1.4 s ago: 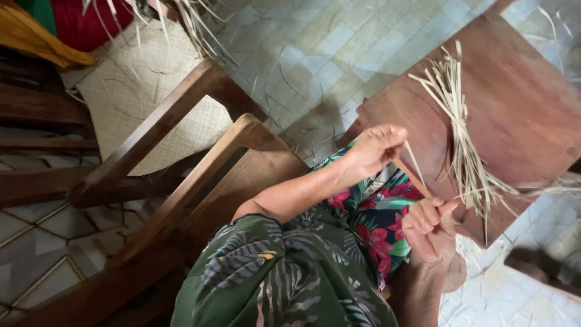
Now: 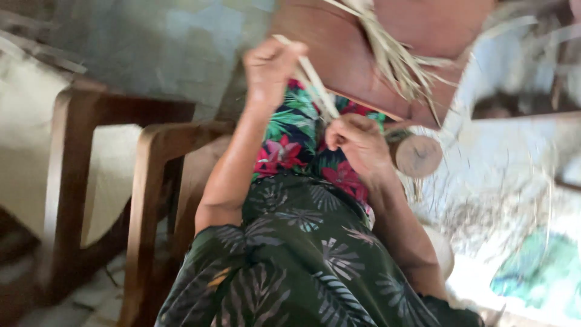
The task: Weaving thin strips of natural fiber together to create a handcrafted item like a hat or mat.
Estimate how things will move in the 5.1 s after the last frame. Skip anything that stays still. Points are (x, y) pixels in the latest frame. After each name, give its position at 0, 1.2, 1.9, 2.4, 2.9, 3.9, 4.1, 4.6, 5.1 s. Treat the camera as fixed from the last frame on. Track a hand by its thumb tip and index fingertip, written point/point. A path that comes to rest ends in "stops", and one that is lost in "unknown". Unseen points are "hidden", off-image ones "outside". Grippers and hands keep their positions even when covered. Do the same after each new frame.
thin pale fiber strip: (313, 84) (259, 80) (248, 95) (264, 84) (266, 82) (344, 97) (342, 103) (324, 100) (336, 43)
left hand: (302, 47)/(296, 57) (318, 113)/(305, 106) (257, 69)/(245, 98) (287, 69)/(272, 69) (290, 73)/(276, 69) (364, 103)/(378, 96) (364, 106)/(376, 100) (315, 69)/(318, 72) (325, 27)/(342, 25)
right hand: (335, 123)/(334, 136) (351, 115)/(343, 123) outside outside outside (366, 112)/(363, 116) (361, 115)/(362, 126) (360, 128)/(359, 134) (470, 94)/(464, 87)

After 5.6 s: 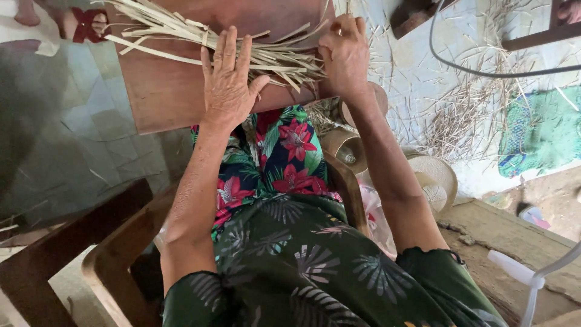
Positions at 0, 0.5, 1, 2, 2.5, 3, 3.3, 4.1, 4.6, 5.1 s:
thin pale fiber strip: (313, 35) (417, 70) (265, 134) (208, 140) (219, 127) (215, 131) (195, 131) (222, 123) (241, 113) (219, 128)
left hand: (270, 76)/(249, 37) (272, 80)/(249, 38) (258, 133)/(273, 119) (155, 99)/(157, 92) (123, 118)/(135, 113) (217, 134)/(219, 134) (189, 125)/(179, 119) (257, 137)/(247, 140) (197, 154)/(191, 155) (160, 145)/(150, 152)
right hand: (322, 41)/(322, 50) (404, 96)/(409, 93) (276, 136)/(272, 140) (247, 178)/(246, 186) (282, 135)/(273, 128) (238, 142)/(231, 137) (233, 135)/(233, 133) (253, 100)/(252, 96) (320, 64)/(303, 61) (364, 58)/(356, 42)

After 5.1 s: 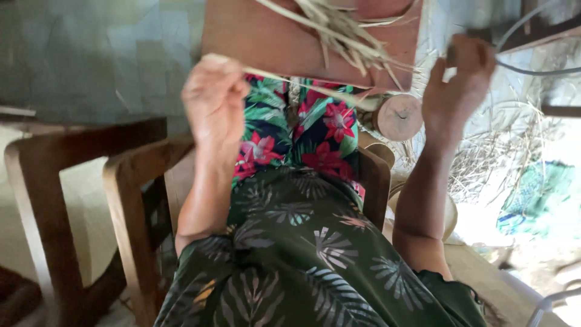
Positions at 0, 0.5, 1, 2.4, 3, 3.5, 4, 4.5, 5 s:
thin pale fiber strip: (286, 80) (298, 89) (290, 65) (322, 32) stops
thin pale fiber strip: hidden hidden hidden (382, 28) (446, 142) (253, 90) (320, 99) (288, 90) (256, 100)
left hand: (238, 71)/(228, 73) (286, 76)/(279, 95) (247, 47)/(254, 53) (303, 18)/outside (339, 45)/outside (331, 85)/(349, 71) (324, 90)/(336, 85) (253, 54)/(261, 46) (175, 36)/(188, 32)
right hand: (443, 59)/(444, 41) (302, 99)/(299, 101) (313, 98)/(308, 100) (413, 21)/(406, 27) (470, 138)/(465, 157) (345, 83)/(346, 102) (331, 95)/(326, 100) (314, 119)/(306, 126) (317, 143)/(318, 155)

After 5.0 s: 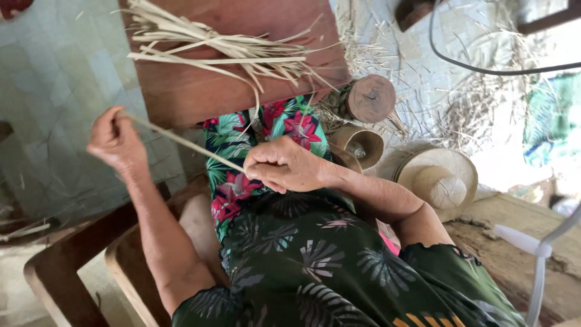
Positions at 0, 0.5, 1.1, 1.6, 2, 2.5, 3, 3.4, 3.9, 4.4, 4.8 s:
thin pale fiber strip: (195, 147) (240, 118) (240, 111) (237, 111) (234, 98) (223, 96) (233, 132) (192, 151) (218, 154) (209, 154) (217, 150)
left hand: (115, 118)/(125, 109) (231, 116)/(234, 113) (243, 112)/(233, 107) (200, 151)/(198, 150) (128, 175)/(127, 179) (87, 177)/(99, 179) (225, 133)/(218, 131) (190, 150)/(218, 132) (169, 115)/(165, 142) (139, 111)/(140, 115) (139, 114)/(84, 113)
right hand: (247, 170)/(254, 180) (238, 120)/(234, 121) (245, 115)/(241, 107) (291, 71)/(276, 74) (354, 44)/(340, 41) (380, 36)/(367, 34) (250, 138)/(247, 127) (231, 158)/(235, 156) (253, 169)/(257, 169) (259, 166)/(256, 165) (250, 155)/(243, 151)

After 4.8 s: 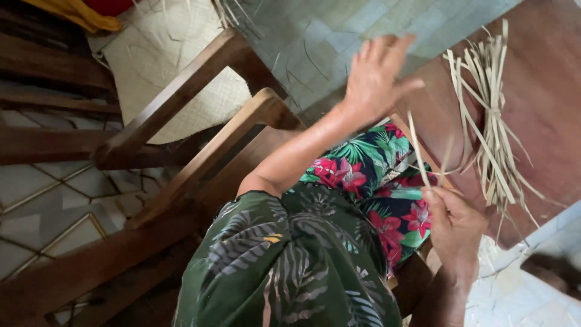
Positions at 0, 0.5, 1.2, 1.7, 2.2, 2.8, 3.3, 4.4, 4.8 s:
thin pale fiber strip: (420, 162) (402, 131) (428, 154) (426, 153) (406, 157) (410, 149) (452, 160) (420, 184) (416, 181)
left hand: (425, 85)/(412, 42) (430, 173)/(426, 176) (417, 123)/(419, 138) (365, 62)/(376, 69) (435, 186)/(435, 186) (444, 190)/(436, 188) (434, 155)/(437, 165) (457, 179)/(456, 184) (456, 168)/(448, 174)
right hand: (430, 194)/(428, 184) (441, 185)/(436, 197) (434, 185)/(438, 176) (451, 209)/(456, 201) (442, 187)/(441, 188) (460, 187)/(455, 181) (505, 209)/(491, 198) (470, 180)/(467, 177) (503, 188)/(495, 178)

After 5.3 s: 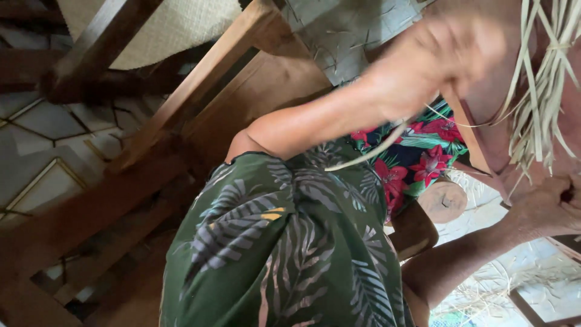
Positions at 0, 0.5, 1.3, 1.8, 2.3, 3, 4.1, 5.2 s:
thin pale fiber strip: (517, 68) (517, 68) (517, 68) (517, 68) (517, 68) (517, 68) (454, 78) outside
thin pale fiber strip: (399, 129) (490, 93) (500, 162) (470, 48) (419, 20) (421, 12) outside outside
left hand: (489, 51)/(497, 46) (485, 100)/(490, 97) (521, 164)/(523, 161) (457, 11)/outside outside (421, 15)/(416, 15) outside outside
right hand: (559, 184)/(559, 171) (490, 179)/(494, 167) (496, 167)/(489, 145) (502, 176)/(500, 174) (498, 112)/(503, 121) (518, 107)/(522, 103) (462, 140)/(467, 138) (542, 127)/(535, 125)

